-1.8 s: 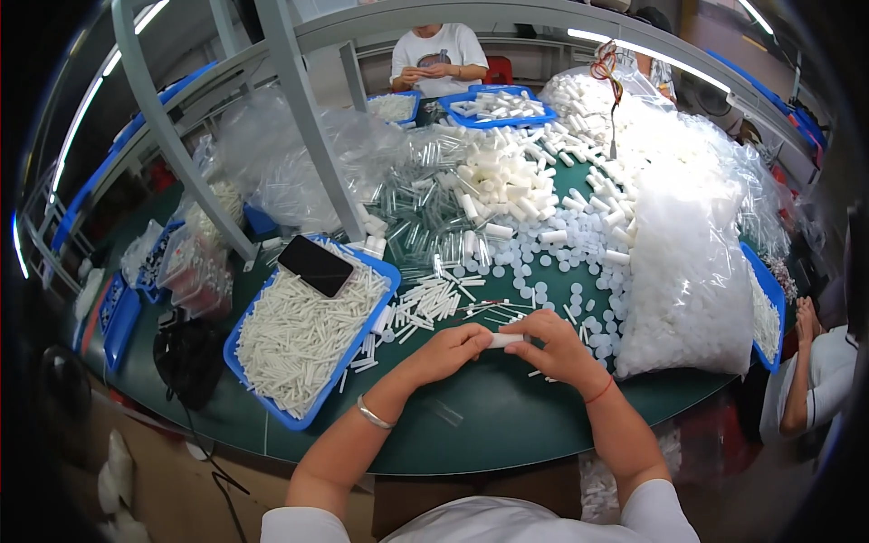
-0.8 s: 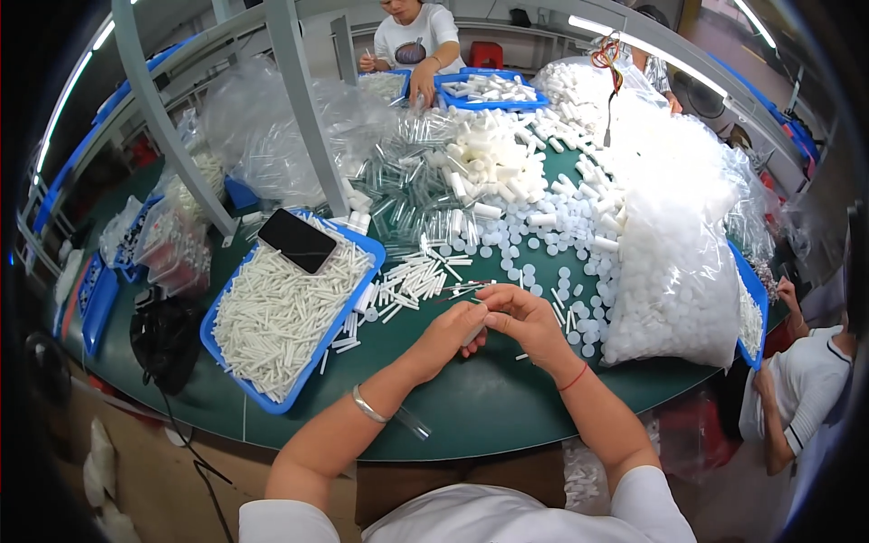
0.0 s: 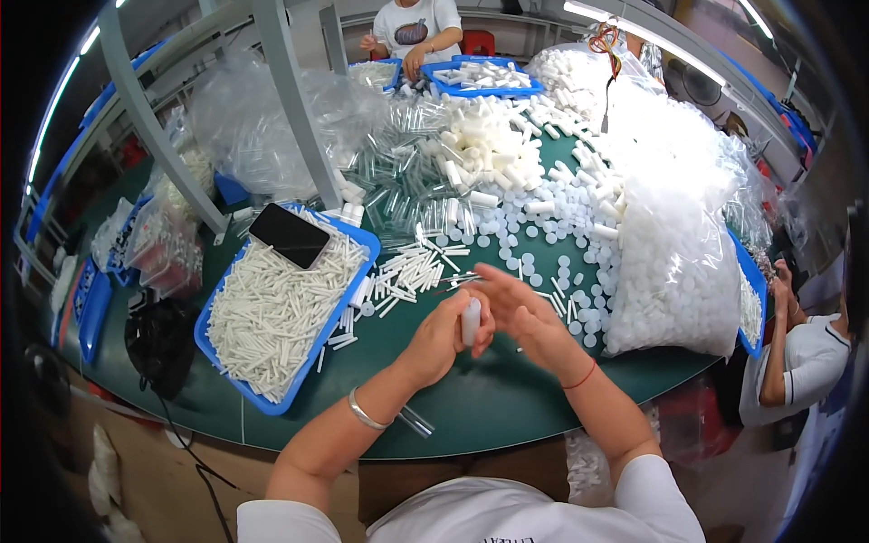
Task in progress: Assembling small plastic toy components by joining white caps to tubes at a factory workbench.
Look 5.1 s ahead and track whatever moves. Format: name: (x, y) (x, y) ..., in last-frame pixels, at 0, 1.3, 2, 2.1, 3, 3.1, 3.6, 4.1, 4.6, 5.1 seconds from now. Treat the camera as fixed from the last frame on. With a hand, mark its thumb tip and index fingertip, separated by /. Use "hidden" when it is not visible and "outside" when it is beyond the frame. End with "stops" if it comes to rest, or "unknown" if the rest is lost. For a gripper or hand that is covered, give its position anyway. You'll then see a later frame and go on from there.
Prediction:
white cylinder in clear capped tube: (470, 322) (555, 444) (550, 438) (547, 439) (561, 485) (564, 486) hidden hidden hidden hidden
thin white sleeve: hidden hidden hidden hidden hidden hidden hidden (424, 265) (446, 269) (469, 274)
left hand: (467, 294)/(483, 321) (427, 418)/(423, 408) (497, 461)/(504, 453) (501, 467)/(510, 458) (563, 466)/(556, 483) (564, 471)/(556, 486) (530, 426)/(525, 413) (430, 269)/(426, 259) (453, 251)/(449, 250) (460, 250)/(457, 245)
right hand: (505, 313)/(477, 277) (546, 445)/(554, 442) (551, 437)/(537, 443) (553, 436)/(534, 444) (556, 504)/(575, 462) (557, 503)/(576, 465) (609, 457)/(617, 443) (491, 267)/(495, 269) (507, 268)/(510, 267) (538, 271)/(540, 272)

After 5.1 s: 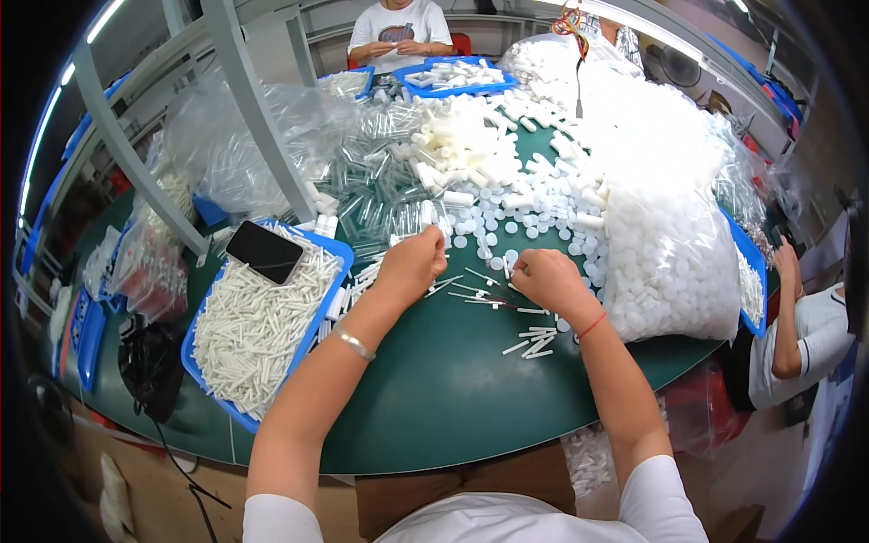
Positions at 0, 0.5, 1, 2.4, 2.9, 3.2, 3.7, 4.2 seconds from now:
thin white sleeve: (446, 278) (473, 282) (473, 283) hidden hidden hidden hidden hidden
thin metal pin with wires: (513, 284) (491, 263) (476, 279) (498, 261) (493, 266) (483, 277) (509, 255) (521, 239)
round translucent cap: hidden hidden hidden (462, 252) (468, 267) (473, 274) (500, 256) (514, 247)
left hand: (438, 254)/(435, 249) (469, 288)/(473, 279) (469, 287)/(470, 281) (456, 253)/(463, 246) (464, 266)/(467, 260) (471, 273)/(473, 273) (469, 228)/(467, 212) (462, 198)/(457, 196)
right hand: (521, 270)/(524, 270) (506, 251)/(497, 250) (482, 278)/(479, 278) (502, 263)/(500, 260) (501, 269)/(501, 263) (492, 274)/(491, 270) (507, 257)/(507, 264) (514, 243)/(515, 249)

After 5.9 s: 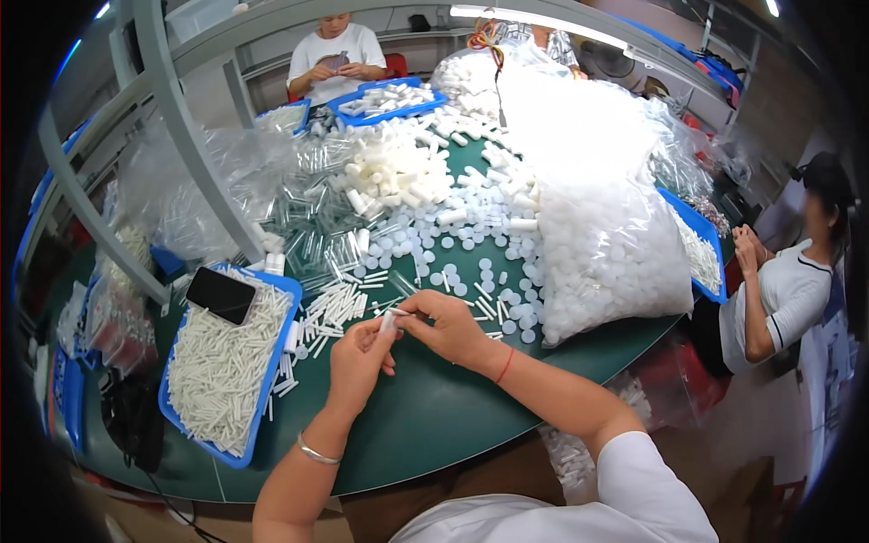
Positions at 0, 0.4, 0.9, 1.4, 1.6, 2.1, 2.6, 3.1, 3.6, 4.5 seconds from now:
white foam cylinder: (386, 326) (392, 334) (409, 309) (402, 340) (396, 355) (397, 363) (393, 358) (402, 357) (402, 385) (551, 470)
clear plastic tube: hidden hidden hidden (391, 342) (394, 356) (397, 367) (392, 360) (397, 372) (402, 387) (551, 473)
left hand: (390, 330)/(389, 324) (388, 335)/(382, 324) (379, 330)/(386, 321) (398, 340)/(398, 332) (415, 348)/(405, 346) (389, 323)/(412, 346) (394, 326)/(407, 352) (395, 335)/(409, 357) (392, 344)/(417, 376) (545, 444)/(568, 463)
right hand: (401, 321)/(402, 313) (416, 326)/(407, 318) (418, 317)/(412, 302) (415, 343)/(401, 330) (400, 365)/(385, 340) (400, 353)/(398, 334) (400, 342)/(387, 333) (396, 351)/(368, 333) (409, 357)/(370, 347) (547, 482)/(567, 445)

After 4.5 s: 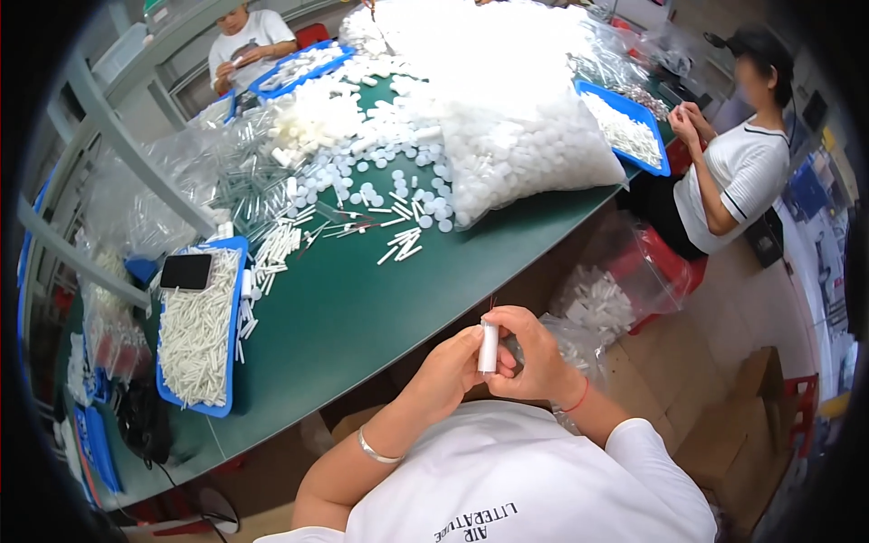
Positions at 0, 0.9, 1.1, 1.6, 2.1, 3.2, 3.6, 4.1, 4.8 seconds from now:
thin white sleeve: hidden hidden hidden (276, 246) (321, 247) (325, 252) (346, 228) (361, 210) hidden
thin metal pin with wires: hidden hidden hidden (313, 213) (321, 221) (327, 248) (354, 214) (348, 209) (342, 224)
round translucent cap: hidden hidden hidden hidden hidden hidden hidden (319, 207) (314, 227)
left hand: (471, 319)/(504, 338) (294, 250)/(292, 240) (299, 242)/(295, 240) (285, 233)/(282, 233) (319, 253)/(326, 247) (323, 256)/(323, 256) (316, 212)/(313, 200) (324, 216)/(318, 202) (312, 231)/(312, 218)
right hand: (491, 364)/(490, 315) (496, 304)/(494, 295) (347, 239)/(348, 237) (318, 214)/(322, 214) (328, 209)/(317, 213) (330, 245)/(326, 245) (354, 208)/(351, 213) (358, 212)/(355, 213) (353, 226)/(348, 220)

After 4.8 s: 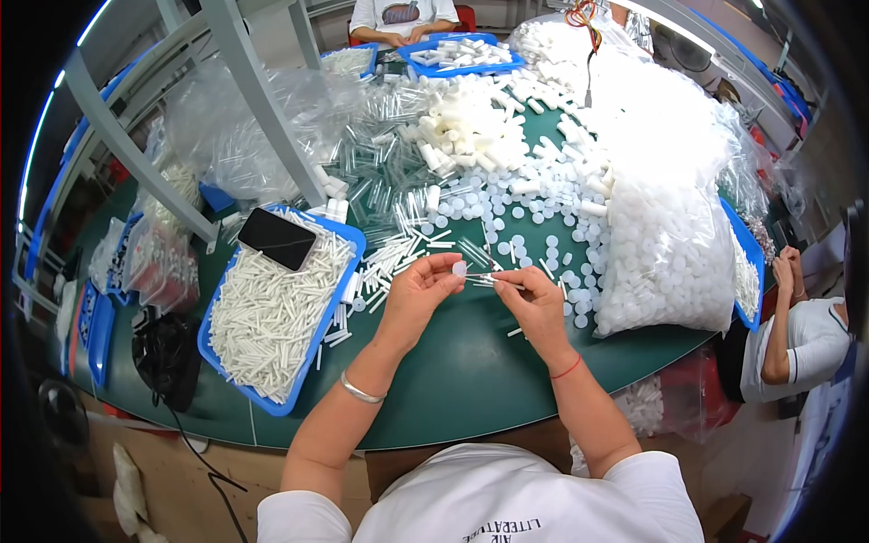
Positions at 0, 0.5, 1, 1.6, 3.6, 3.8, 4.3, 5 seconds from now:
thin metal pin with wires: (489, 278) (489, 291) (500, 278) (535, 260) hidden hidden hidden hidden
round translucent cap: (459, 269) (472, 290) (493, 275) (529, 263) hidden hidden hidden hidden
white foam cylinder: (524, 185) (524, 185) (524, 185) (524, 185) (458, 322) (465, 320) (476, 310) (471, 325)
clear plastic tube: hidden hidden hidden hidden hidden hidden (447, 311) (471, 328)
left hand: (458, 275)/(458, 256) (467, 291)/(470, 283) (489, 283)/(487, 271) (511, 201)/(507, 190) (455, 321)/(452, 299) (454, 318)/(453, 293) (462, 316)/(457, 305) (467, 313)/(471, 336)
right hand: (500, 286)/(497, 277) (490, 296)/(489, 289) (504, 282)/(499, 286) (538, 259)/(533, 263) (476, 325)/(459, 299) (472, 328)/(469, 308) (480, 318)/(478, 297) (469, 336)/(464, 308)

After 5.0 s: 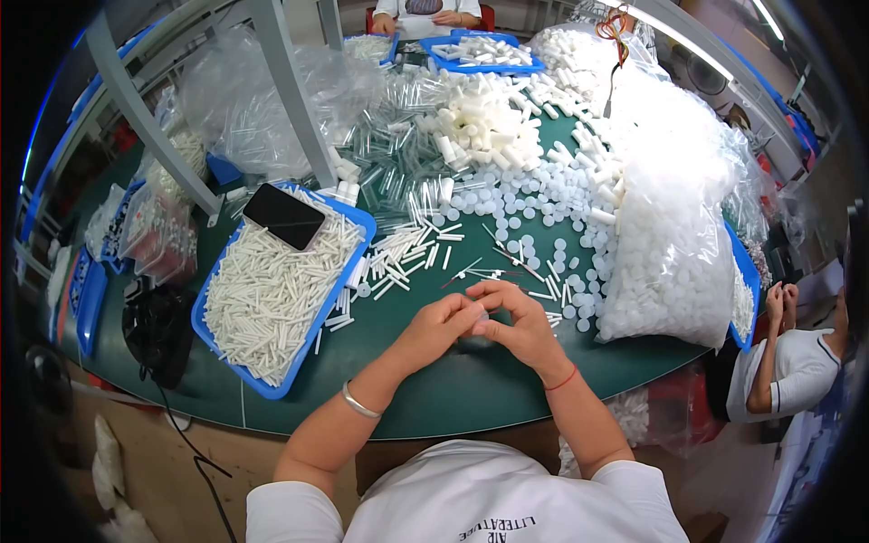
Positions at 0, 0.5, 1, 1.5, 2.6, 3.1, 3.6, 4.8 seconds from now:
white foam cylinder: (479, 319) (480, 326) (468, 329) (499, 366) hidden hidden hidden hidden
clear plastic tube: (477, 323) (472, 327) (467, 332) (498, 369) hidden hidden hidden hidden
thin white sleeve: hidden hidden hidden hidden hidden (415, 266) (460, 299) hidden
thin metal pin with wires: hidden hidden hidden hidden hidden hidden (481, 283) (506, 256)
left hand: (474, 307)/(475, 331) (476, 308)/(480, 341) (471, 294)/(475, 334) (488, 318)/(507, 359) (440, 253)/(433, 252) (414, 274)/(417, 253) (455, 305)/(459, 300) (472, 243)/(472, 226)
right hand: (475, 330)/(471, 302) (473, 332)/(447, 310) (483, 305)/(452, 288) (495, 392)/(505, 333) (558, 355)/(558, 344) (460, 263)/(461, 259) (496, 276)/(491, 273) (514, 271)/(508, 267)

